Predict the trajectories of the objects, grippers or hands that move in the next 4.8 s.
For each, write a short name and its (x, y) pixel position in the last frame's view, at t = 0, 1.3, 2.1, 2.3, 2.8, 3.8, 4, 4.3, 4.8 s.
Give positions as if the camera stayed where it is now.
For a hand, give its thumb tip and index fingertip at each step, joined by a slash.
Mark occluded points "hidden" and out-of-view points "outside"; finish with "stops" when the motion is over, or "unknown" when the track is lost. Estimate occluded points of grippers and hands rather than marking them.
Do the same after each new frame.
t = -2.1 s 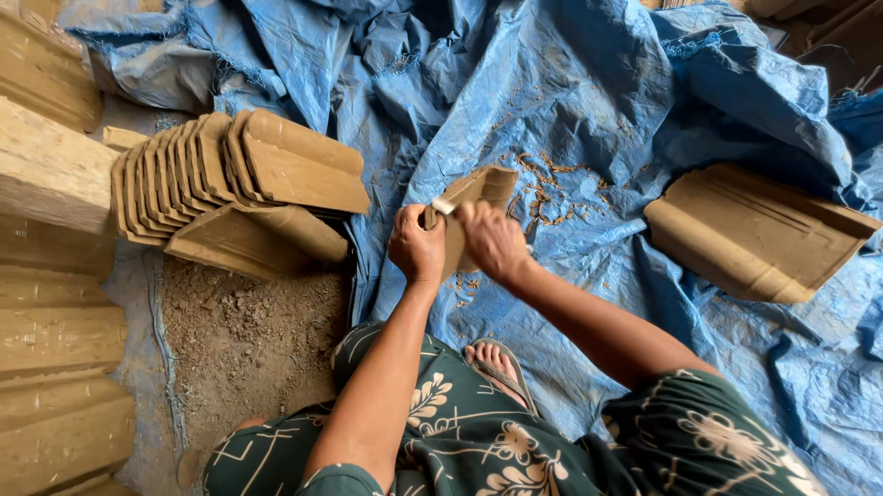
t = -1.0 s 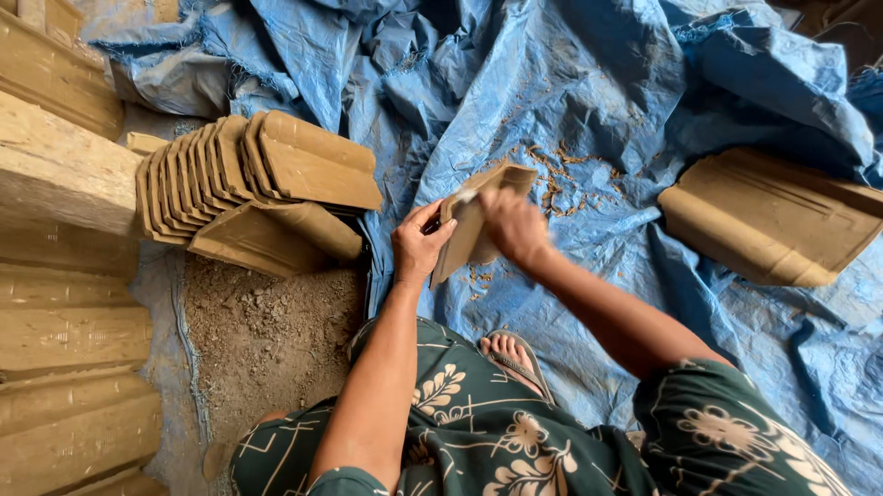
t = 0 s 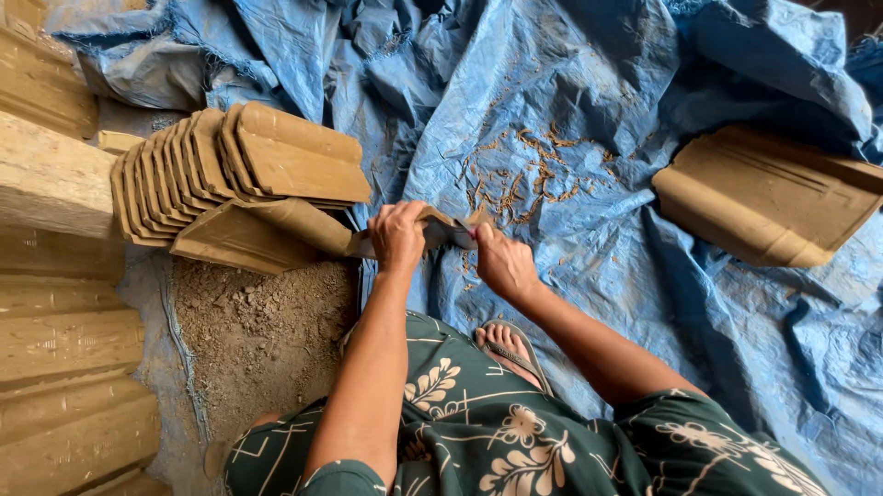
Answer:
brown clay roof tile: (435, 227) (439, 218) (443, 219) (441, 228) (489, 213) (482, 220) (482, 216) (481, 214) (475, 221)
small knife with pink and yellow handle: (470, 236) (509, 223) (486, 220) (491, 247) (518, 184) (592, 201) (546, 185) (509, 189) (524, 188)
left hand: (420, 221)/(425, 209) (397, 208)/(413, 198) (420, 203)/(402, 151) (391, 184)/(400, 219) (465, 232)/(469, 224) (439, 237)/(448, 226) (441, 234)/(452, 216) (446, 235)/(453, 222) (436, 241)/(446, 224)
right hand: (482, 243)/(480, 243) (514, 226)/(517, 233) (477, 245)/(487, 219) (488, 258)/(496, 250) (513, 188)/(520, 196) (586, 207)/(601, 210) (553, 182)/(544, 197) (513, 189)/(506, 206) (528, 197)/(524, 194)

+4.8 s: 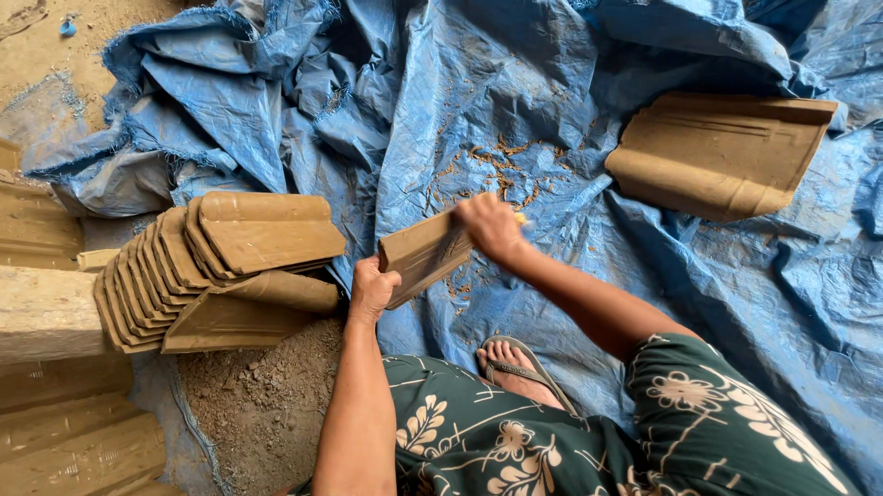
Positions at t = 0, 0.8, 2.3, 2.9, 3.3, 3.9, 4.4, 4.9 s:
brown clay roof tile: (430, 254) (402, 246) (417, 250) (415, 239) (404, 244) (400, 246) (405, 247) (391, 246)
small knife with pink and yellow handle: (469, 209) (453, 183) (442, 191) (472, 153) (405, 246) (395, 255) (472, 162) (488, 243)
left hand: (398, 282)/(404, 263) (328, 279)/(334, 281) (411, 260)/(404, 248) (410, 258)/(403, 246) (417, 265)/(384, 228) (403, 267)/(362, 223) (417, 256)/(407, 242) (352, 254)/(346, 244)
right hand: (475, 217)/(471, 215) (446, 216)/(449, 200) (448, 199)/(456, 198) (474, 154)/(485, 159) (406, 247)/(427, 262) (400, 253)/(408, 264) (473, 164)/(484, 167) (477, 234)/(479, 244)

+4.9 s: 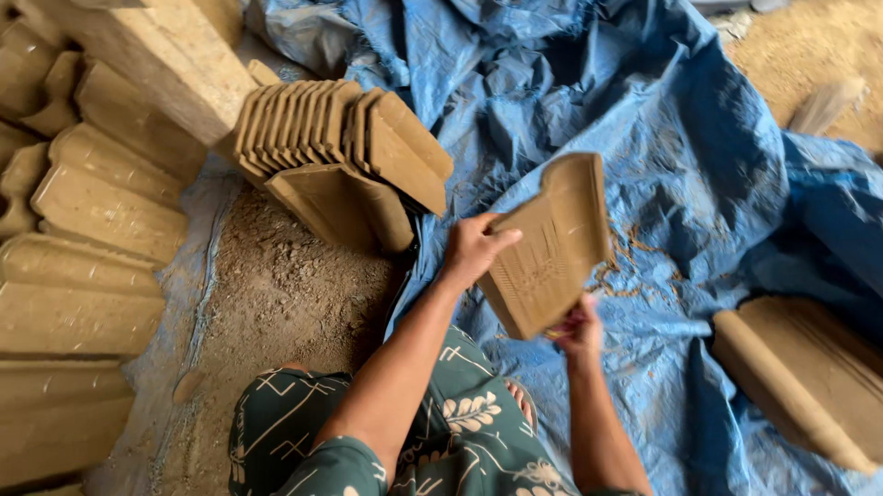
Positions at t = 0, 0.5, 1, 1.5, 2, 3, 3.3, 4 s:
brown clay roof tile: (545, 251) (518, 165) (443, 142) (417, 152) stops
brown clay roof tile: (339, 207) (339, 207) (345, 211) (354, 227) (406, 237) (565, 252) (577, 259) (599, 265)
small knife with pink and yellow handle: (585, 303) (608, 128) (437, 102) (427, 110) (465, 219) (561, 247) (577, 244) (680, 236)
left hand: (518, 235)/(512, 222) (434, 212)/(420, 200) (306, 209)/(261, 194) (315, 221)/(303, 217) (401, 216)/(388, 201) (545, 254)/(544, 226) (568, 263)/(562, 234) (582, 276)/(582, 246)
right hand: (582, 289)/(575, 298) (570, 154)/(585, 136) (443, 104)/(443, 117) (410, 120)/(423, 120) (453, 223)/(458, 215) (578, 259)/(574, 260) (596, 261)/(592, 264) (686, 250)/(688, 258)

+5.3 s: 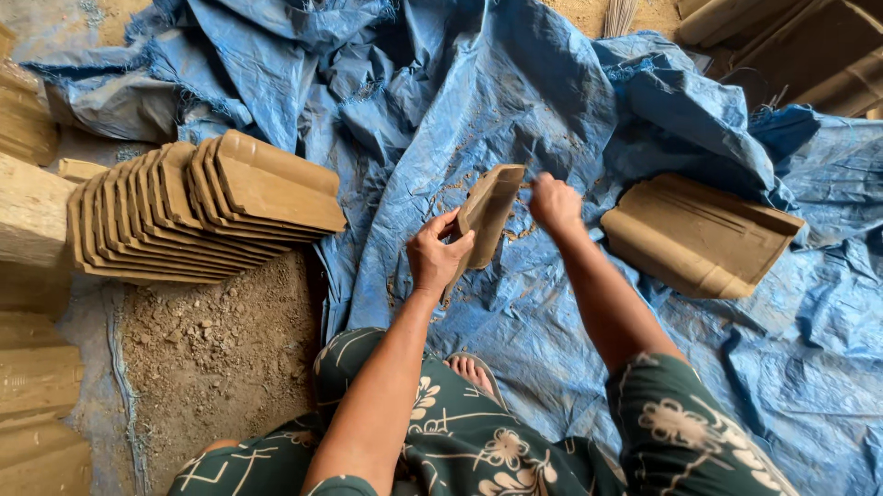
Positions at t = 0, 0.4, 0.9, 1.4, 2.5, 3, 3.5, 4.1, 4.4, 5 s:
brown clay roof tile: (484, 220) (475, 224) (464, 225) (455, 242) (420, 243) (423, 244) (424, 249) (451, 235) (464, 238) (453, 242)
small knife with pink and yellow handle: (531, 183) (495, 182) (485, 204) (522, 235) (471, 238) (489, 250) (481, 252) (506, 251) (467, 212) (509, 210)
left hand: (470, 236)/(457, 210) (462, 232)/(447, 207) (436, 227)/(429, 204) (447, 241)/(445, 229) (382, 235)/(402, 223) (376, 235)/(396, 224) (384, 221)/(352, 205) (443, 249)/(438, 242) (443, 258)/(447, 238) (409, 259)/(420, 237)
right hand: (538, 191)/(542, 194) (499, 186)/(490, 203) (470, 207)/(477, 213) (526, 237)/(532, 244) (477, 245)/(479, 247) (494, 254)/(495, 257) (469, 269)/(480, 262) (505, 261)/(513, 264) (472, 219)/(473, 228) (523, 228)/(515, 225)

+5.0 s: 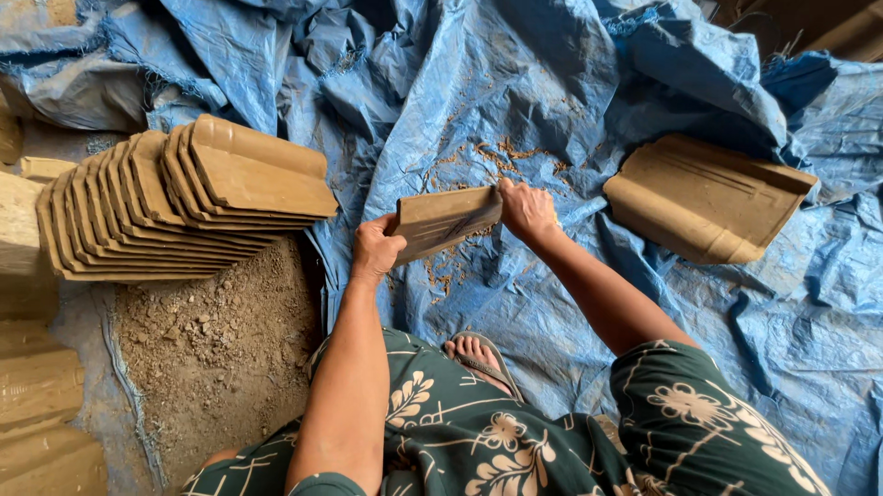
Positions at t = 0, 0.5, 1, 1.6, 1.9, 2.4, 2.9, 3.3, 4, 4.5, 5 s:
brown clay roof tile: (444, 223) (446, 220) (448, 230) (416, 224) (465, 217) (487, 210) (496, 210) (501, 200) (489, 208) stops
small knife with pink and yellow handle: (501, 186) (500, 183) (509, 177) (484, 172) (490, 212) (473, 215) (518, 173) (536, 134) (521, 166) (491, 188) (511, 168)
left hand: (399, 244)/(409, 220) (403, 240)/(412, 217) (404, 246)/(411, 226) (304, 228)/(329, 226) (397, 248)/(409, 203) (460, 224)/(458, 210) (477, 225)/(471, 209) (483, 228)/(474, 214) (482, 208)/(476, 193) (488, 215)/(470, 182) (477, 227)/(453, 171)
right hand: (517, 204)/(508, 201) (503, 189)/(499, 210) (479, 183)/(498, 167) (476, 187)/(473, 169) (438, 216)/(431, 222) (484, 230)/(491, 232) (535, 180)/(536, 183) (548, 147)/(548, 150) (513, 163)/(518, 174) (492, 190)/(511, 211) (500, 182)/(521, 193)

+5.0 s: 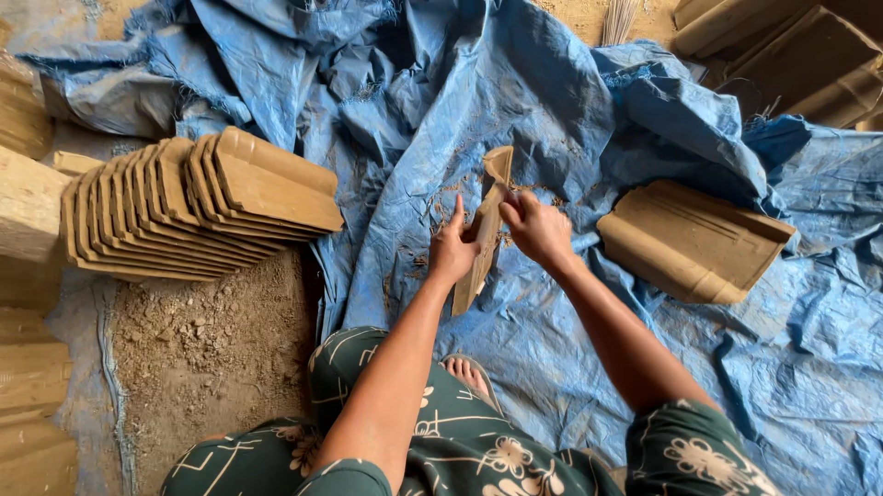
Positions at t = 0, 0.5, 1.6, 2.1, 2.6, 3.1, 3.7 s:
brown clay roof tile: (280, 180) (280, 180) (280, 180) (280, 180) (280, 180) (276, 176) (309, 157)
brown clay roof tile: (481, 231) (480, 233) (430, 197) (333, 155) (296, 167) (289, 173) (291, 151)
small knife with pink and yellow handle: (509, 194) (498, 161) (439, 143) (325, 108) (267, 134) (264, 152) (309, 162)
bunch of nested clay roof tiles: (228, 190) (228, 190) (228, 190) (231, 194) (226, 192) (223, 185) (259, 171)
left hand: (475, 247)/(456, 194) (469, 241)/(459, 228) (362, 214)/(339, 212) (229, 224)/(209, 237) (220, 216)/(212, 231) (230, 205)/(210, 214) (235, 198)/(239, 186)
right hand: (499, 205)/(518, 218) (519, 174)/(518, 168) (431, 164)/(437, 155) (326, 124)/(341, 124) (267, 145)/(282, 143) (260, 172)/(268, 154) (233, 181)/(242, 135)

